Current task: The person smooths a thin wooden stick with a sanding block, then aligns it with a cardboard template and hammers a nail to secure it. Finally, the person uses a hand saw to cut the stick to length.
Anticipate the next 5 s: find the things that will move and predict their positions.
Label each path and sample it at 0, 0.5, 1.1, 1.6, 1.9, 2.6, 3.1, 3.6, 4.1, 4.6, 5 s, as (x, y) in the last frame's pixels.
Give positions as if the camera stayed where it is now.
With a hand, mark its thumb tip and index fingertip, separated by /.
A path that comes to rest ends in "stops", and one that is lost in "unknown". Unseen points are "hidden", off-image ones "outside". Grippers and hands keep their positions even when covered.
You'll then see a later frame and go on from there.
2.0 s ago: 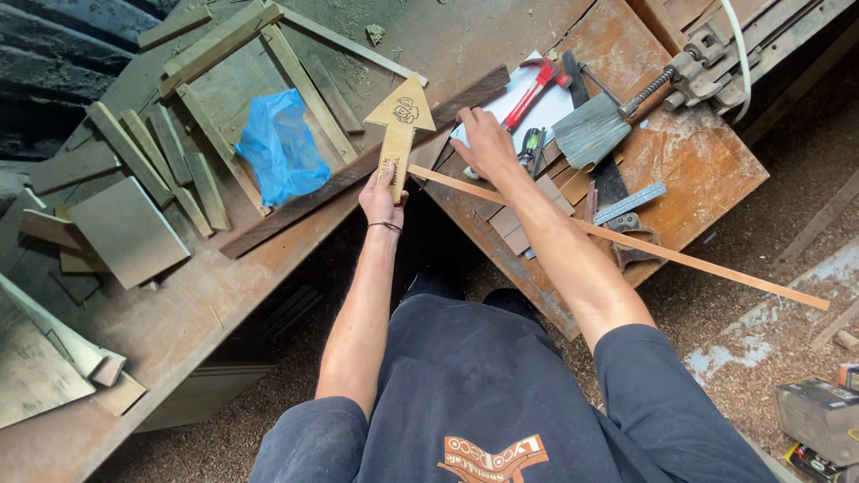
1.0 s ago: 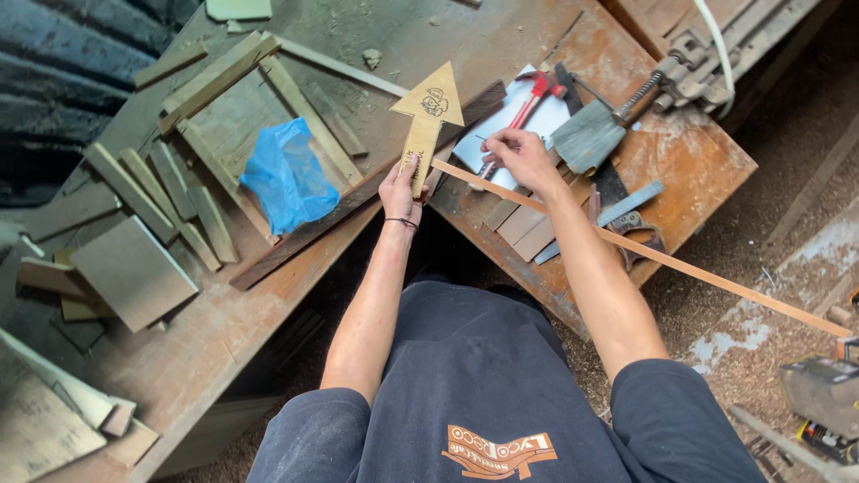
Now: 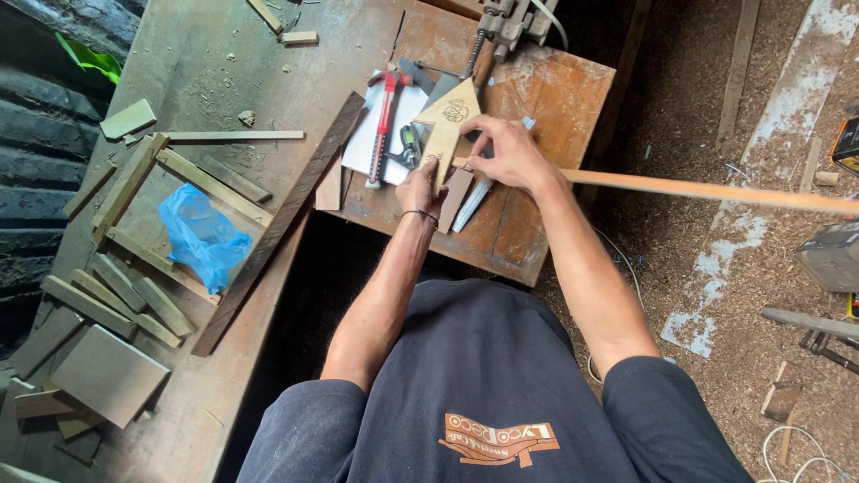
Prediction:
arrow-shaped cardboard sign: (446, 127) (464, 120) (468, 117) (441, 125) (438, 125) (455, 150) (452, 156) (441, 167) (425, 186) (450, 135) (515, 166)
long thin wooden stick: (664, 188) (687, 88) (691, 71) (691, 172) (680, 225) (645, 267) (615, 287) (572, 295) (570, 251) (544, 244) (576, 287)
left hand: (433, 158)/(436, 161) (449, 151)/(462, 152) (456, 147)/(470, 152) (438, 165)/(445, 166) (429, 165)/(436, 162) (444, 186)/(435, 169) (442, 189)/(435, 171) (437, 198)/(431, 187) (437, 210)/(436, 192) (488, 156)/(479, 148) (545, 196)/(538, 196)
right hand: (472, 158)/(462, 132) (476, 150)/(470, 139) (481, 142)/(476, 132) (484, 161)/(474, 152) (491, 173)/(483, 163) (492, 188)/(490, 176) (483, 197)/(482, 188) (483, 212)/(483, 206) (512, 174)/(508, 165) (503, 172)/(498, 161) (548, 214)/(548, 200)

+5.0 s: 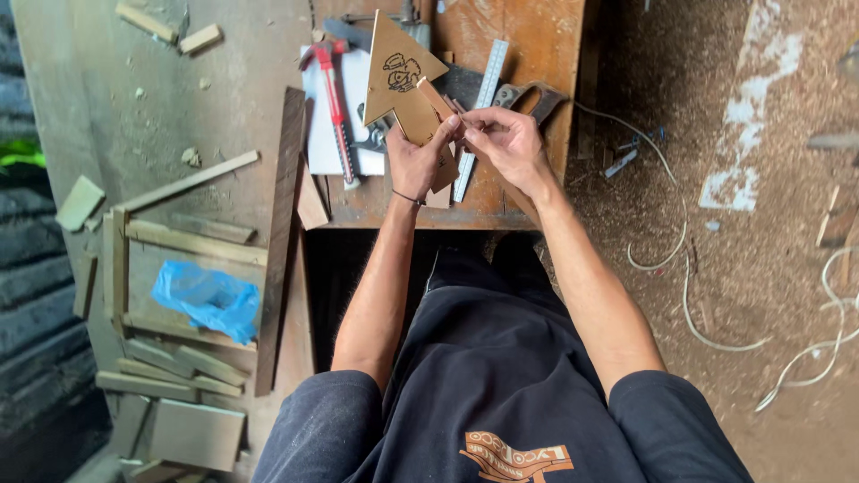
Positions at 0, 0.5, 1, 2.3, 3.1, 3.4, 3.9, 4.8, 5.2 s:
arrow-shaped cardboard sign: (409, 97) (496, 143) (521, 147) (567, 119) (573, 127) (598, 114) (584, 171) (632, 147) (630, 136)
long thin wooden stick: (521, 204) (535, 261) (567, 266) (556, 213) (535, 248) (542, 242) (548, 237) (548, 272) (613, 116)
left hand: (454, 119)/(449, 120) (528, 173)/(522, 165) (552, 175)/(545, 170) (604, 132)/(576, 138) (590, 155)/(579, 141) (584, 142)/(572, 124) (557, 155)/(554, 157) (614, 144)/(592, 121) (614, 136)/(595, 123)
right hand: (469, 134)/(465, 118) (528, 187)/(528, 170) (551, 191)/(551, 177) (597, 144)/(596, 132) (625, 142)/(599, 113) (622, 153)/(610, 133) (639, 158)/(608, 125) (651, 128)/(602, 123) (646, 126)/(607, 115)

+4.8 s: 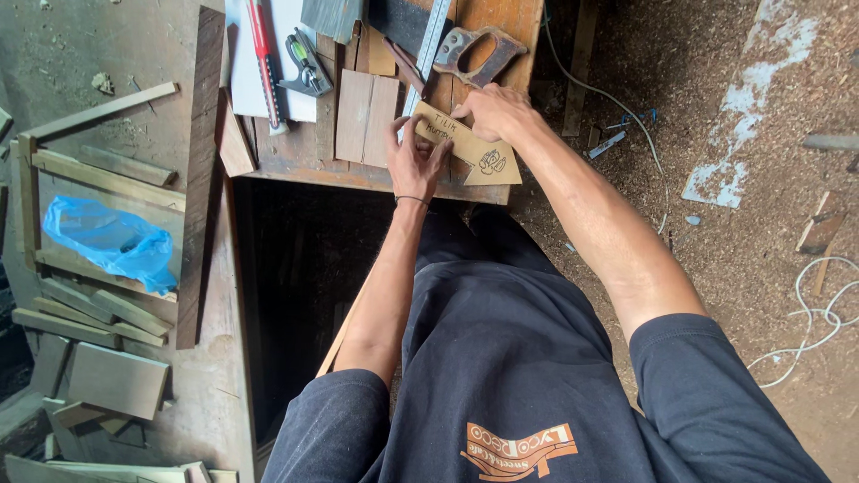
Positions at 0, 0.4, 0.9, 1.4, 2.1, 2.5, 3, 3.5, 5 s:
arrow-shaped cardboard sign: (468, 148) (466, 135) (460, 129) (452, 123) (449, 120) (456, 117) (460, 117) (458, 116) (475, 120)
long thin wooden stick: (369, 279) (446, 110) (448, 100) (446, 97) (445, 94) (446, 91) (448, 91) (450, 92) (393, 271)
right hand: (498, 125)/(453, 113) (490, 123)/(450, 106) (461, 110)/(461, 99) (457, 117)/(454, 101) (452, 116)/(458, 114) (453, 117)/(460, 117) (449, 118)/(460, 119) (449, 118)/(463, 120) (350, 111)/(333, 101)

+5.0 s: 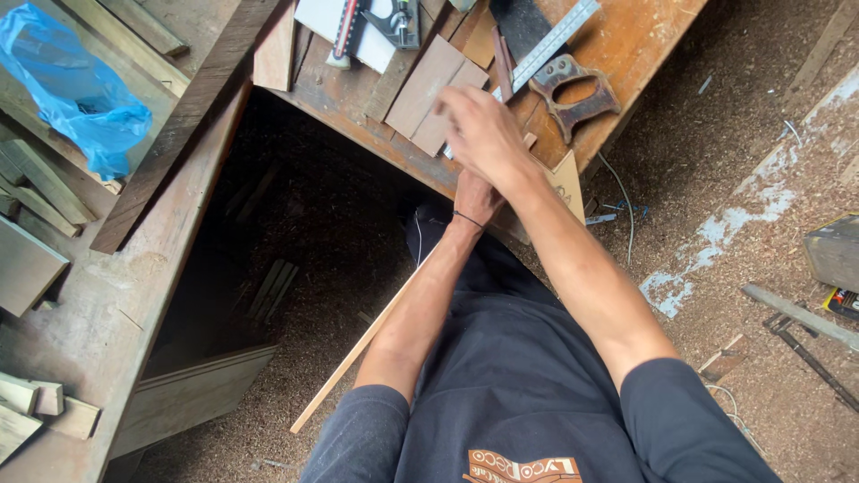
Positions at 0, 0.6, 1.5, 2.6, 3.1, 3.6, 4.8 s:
arrow-shaped cardboard sign: (550, 185) (530, 171) (516, 165) (523, 173) stops
long thin wooden stick: (407, 287) (395, 289) hidden (517, 136) (516, 140) (449, 233) (450, 231)
red claw hammer: (350, 16) outside (526, 91) (540, 189) (555, 178) (547, 160) (564, 157)
left hand: (512, 183)/(513, 161) (506, 167)/(506, 151) (497, 154)/(496, 144) (503, 155)/(501, 138) (501, 157)/(503, 142) (505, 152)/(506, 138) (507, 156)/(510, 143)
right hand: (455, 124)/(443, 106) (347, 62)/(356, 52) (517, 138)/(523, 126) (540, 216)/(545, 223) (532, 203)/(547, 213) (530, 192)/(542, 188) (535, 188)/(557, 188)

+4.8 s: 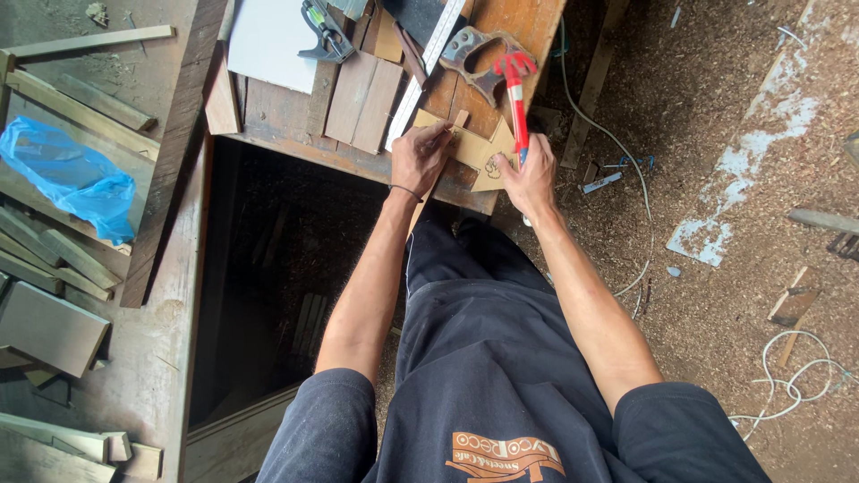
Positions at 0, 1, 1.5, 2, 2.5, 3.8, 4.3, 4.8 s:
long thin wooden stick: (413, 221) (461, 120) (382, 260) (467, 125) (467, 125) (467, 125) (460, 122) (459, 121)
red claw hammer: (518, 118) (538, 123) (548, 131) (549, 137) (548, 135) (542, 129) (510, 168) (497, 183)
small nail: (452, 130) (444, 158) (445, 157) (449, 140) (455, 137) (458, 138) (452, 138) (448, 140)
left hand: (448, 134)/(447, 120) (443, 165)/(441, 157) (444, 161)/(442, 155) (447, 144)/(444, 131) (452, 144)/(454, 129) (453, 147)/(457, 137) (450, 145)/(445, 137) (447, 146)/(441, 149)
right hand: (494, 157)/(516, 150) (505, 159)/(521, 151) (506, 164)/(527, 154) (506, 166)/(530, 156) (506, 166)/(529, 158) (504, 162)/(524, 156) (510, 187)/(515, 192) (493, 197)/(504, 201)

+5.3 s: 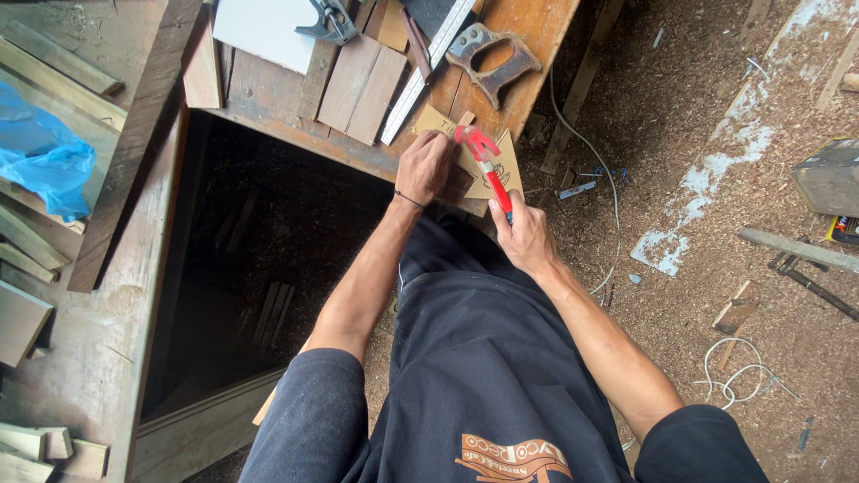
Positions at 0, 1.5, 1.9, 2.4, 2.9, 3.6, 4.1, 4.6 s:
arrow-shaped cardboard sign: (471, 158) (451, 127) (408, 68) (325, 4) outside outside stops
long thin wooden stick: (466, 121) (398, 160) (369, 206) (329, 192) (292, 174) (224, 175) (211, 166) (342, 50)
red claw hammer: (497, 185) (541, 123) (495, 73) outside outside outside outside outside
left hand: (452, 145)/(448, 147) (413, 146)/(384, 99) (372, 94)/(307, 37) (332, 43)/outside (278, 77)/(267, 59) (221, 69)/(218, 57) (230, 56)/(238, 52) (335, 61)/(338, 76)
right hand: (493, 203)/(503, 205) (493, 150)/(514, 152) (446, 98)/(471, 101) (361, 35)/(386, 29) outside (281, 7)/(299, 19) (275, 31)/(289, 16) (443, 45)/(449, 44)

